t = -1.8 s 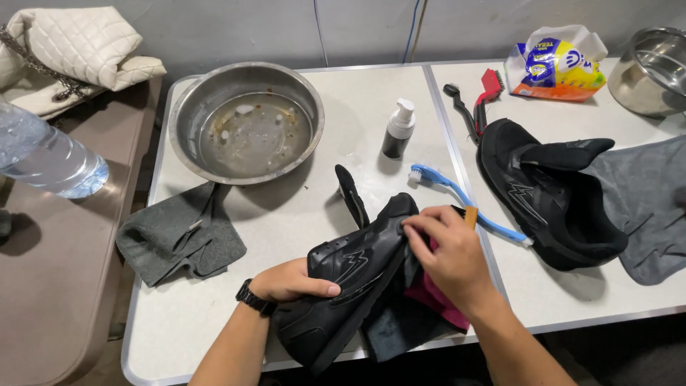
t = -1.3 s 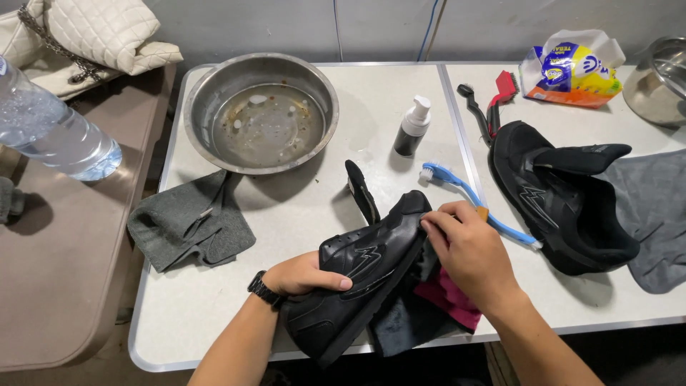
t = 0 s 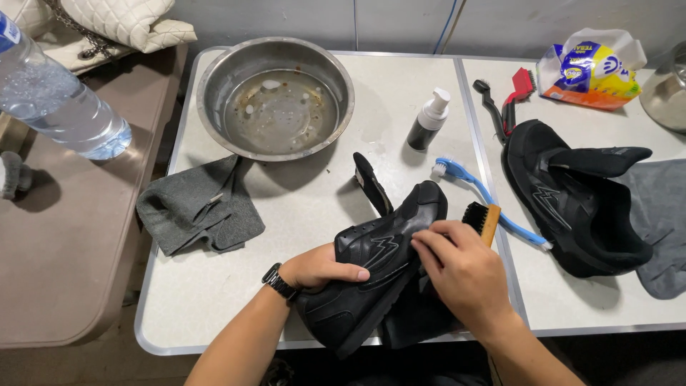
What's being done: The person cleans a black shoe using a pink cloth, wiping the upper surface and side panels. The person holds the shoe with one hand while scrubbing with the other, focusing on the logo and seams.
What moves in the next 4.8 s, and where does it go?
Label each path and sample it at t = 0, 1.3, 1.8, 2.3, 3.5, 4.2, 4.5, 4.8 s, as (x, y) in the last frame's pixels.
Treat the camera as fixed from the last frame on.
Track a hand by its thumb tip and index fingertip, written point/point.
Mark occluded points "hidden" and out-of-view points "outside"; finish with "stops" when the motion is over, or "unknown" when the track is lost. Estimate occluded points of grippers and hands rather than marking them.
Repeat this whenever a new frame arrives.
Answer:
pink and gray cloth: (421, 311) (437, 298) (409, 322) (412, 323) (421, 318) stops
left hand: (366, 276)/(380, 264) (368, 245)/(374, 272) (369, 243)/(377, 266) (368, 237)/(377, 269) (358, 236)/(381, 271) (354, 238)/(386, 255) (354, 236)/(384, 263) (363, 228)/(390, 253)
right hand: (416, 241)/(420, 235) (374, 282)/(377, 279) (387, 269)/(387, 264) (373, 276)/(377, 270) (375, 253)/(372, 247) (376, 245)/(379, 241) (372, 241)/(375, 237) (375, 242)/(375, 234)

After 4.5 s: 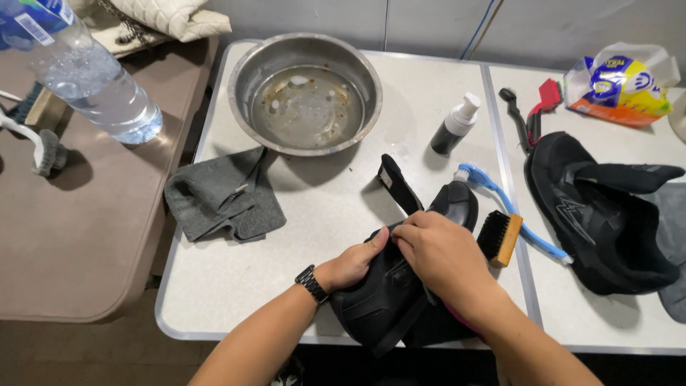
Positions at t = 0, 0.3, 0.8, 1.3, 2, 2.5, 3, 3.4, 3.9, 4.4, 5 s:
black sneaker with lightning logo: (397, 270) (399, 263) (400, 255) (394, 248) (399, 248) (398, 244) (401, 246) (403, 242) stops
pink and gray cloth: (442, 320) (440, 316) (443, 313) (449, 307) (441, 308) (447, 300) (454, 296) (453, 292) (460, 284) stops
left hand: (377, 233)/(405, 262) (387, 225)/(412, 252) (374, 232)/(411, 250) (363, 214)/(398, 230) (375, 218)/(406, 249) (381, 220)/(416, 233) (389, 266)/(407, 244) (405, 259)/(418, 233) (405, 263)/(415, 232) (414, 258)/(421, 226) (410, 253)/(418, 216)
right hand: (397, 239)/(399, 235) (401, 239)/(401, 232) (404, 233)/(402, 230) (384, 242)/(387, 238) (396, 223)/(398, 220) (387, 220)/(388, 216) (379, 239)/(378, 234) (382, 226)/(383, 222) (386, 209)/(389, 203) (398, 188)/(403, 188) (384, 223)/(387, 222)

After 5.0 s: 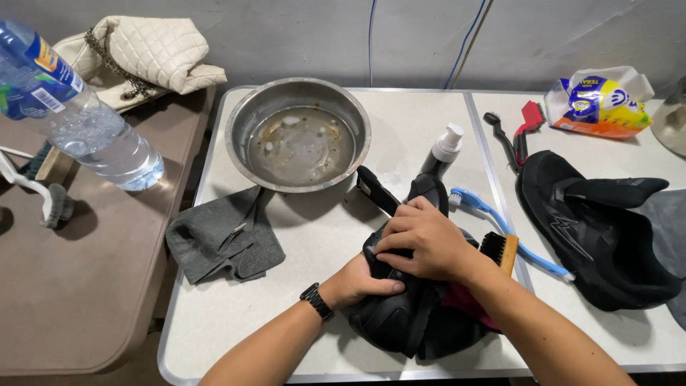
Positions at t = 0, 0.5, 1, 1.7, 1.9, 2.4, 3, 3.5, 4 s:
pink and gray cloth: (457, 313) (453, 315) (449, 316) (457, 303) (461, 298) (452, 300) stops
right hand: (376, 254)/(379, 252) (383, 236)/(384, 230) (385, 224)/(387, 219) (389, 216)/(391, 214) (377, 249)/(377, 245) (382, 223)/(385, 219) (385, 219)/(389, 217) (378, 230)/(381, 226) (375, 240)/(377, 236)

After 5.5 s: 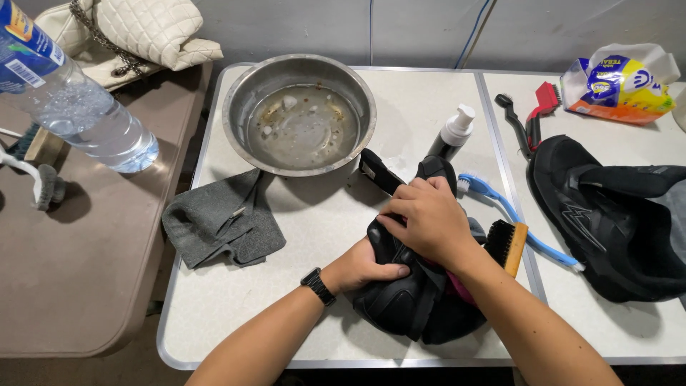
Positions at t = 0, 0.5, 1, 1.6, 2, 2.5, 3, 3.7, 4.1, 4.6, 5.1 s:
pink and gray cloth: (454, 298) (456, 297) (457, 296) (457, 263) (447, 273) (444, 281) (441, 284) (445, 286) (445, 278) (448, 275) (442, 289)
right hand: (382, 220)/(387, 217) (375, 228)/(380, 226) (376, 235)/(372, 232) (439, 202)/(428, 191) (403, 199)/(404, 198) (386, 219)/(385, 216) (379, 234)/(374, 231) (392, 221)/(391, 216) (397, 209)/(395, 205) (401, 209)/(400, 205) (392, 229)/(390, 224)

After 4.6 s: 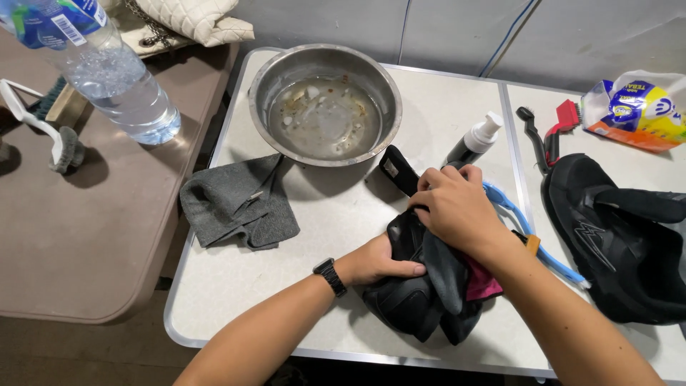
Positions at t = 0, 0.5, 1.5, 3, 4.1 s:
pink and gray cloth: (459, 279) (452, 291) (456, 289) (455, 286) (453, 280)
right hand: (418, 209)/(417, 206) (408, 228)/(406, 223) (406, 223)/(404, 218) (415, 210)/(414, 209) (410, 222)/(413, 215)

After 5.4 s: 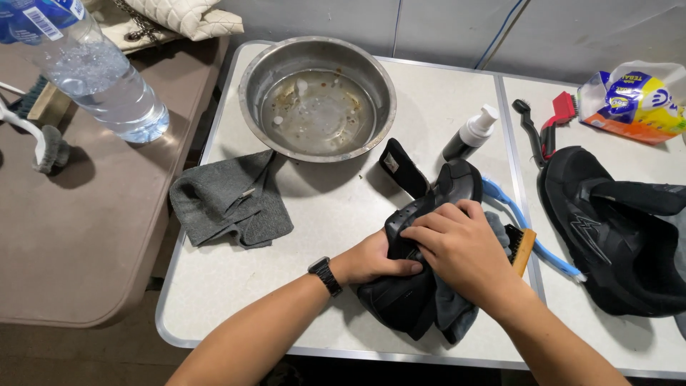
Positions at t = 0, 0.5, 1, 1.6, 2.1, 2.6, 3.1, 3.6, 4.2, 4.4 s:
left hand: (423, 269)/(431, 228) (408, 255)/(424, 229) (406, 236)/(412, 241) (409, 237)/(412, 244) (396, 228)/(405, 235) (396, 227)/(402, 242) (403, 240)/(397, 252) (402, 241)/(404, 252) (400, 238)/(408, 249) (401, 236)/(409, 248)
right hand: (416, 239)/(411, 236) (424, 231)/(415, 219) (439, 228)/(430, 216) (421, 227)/(418, 217) (417, 244)/(395, 223) (418, 249)/(400, 242) (417, 261)/(416, 252) (415, 244)/(413, 235) (413, 235)/(411, 228) (420, 253)/(414, 243)

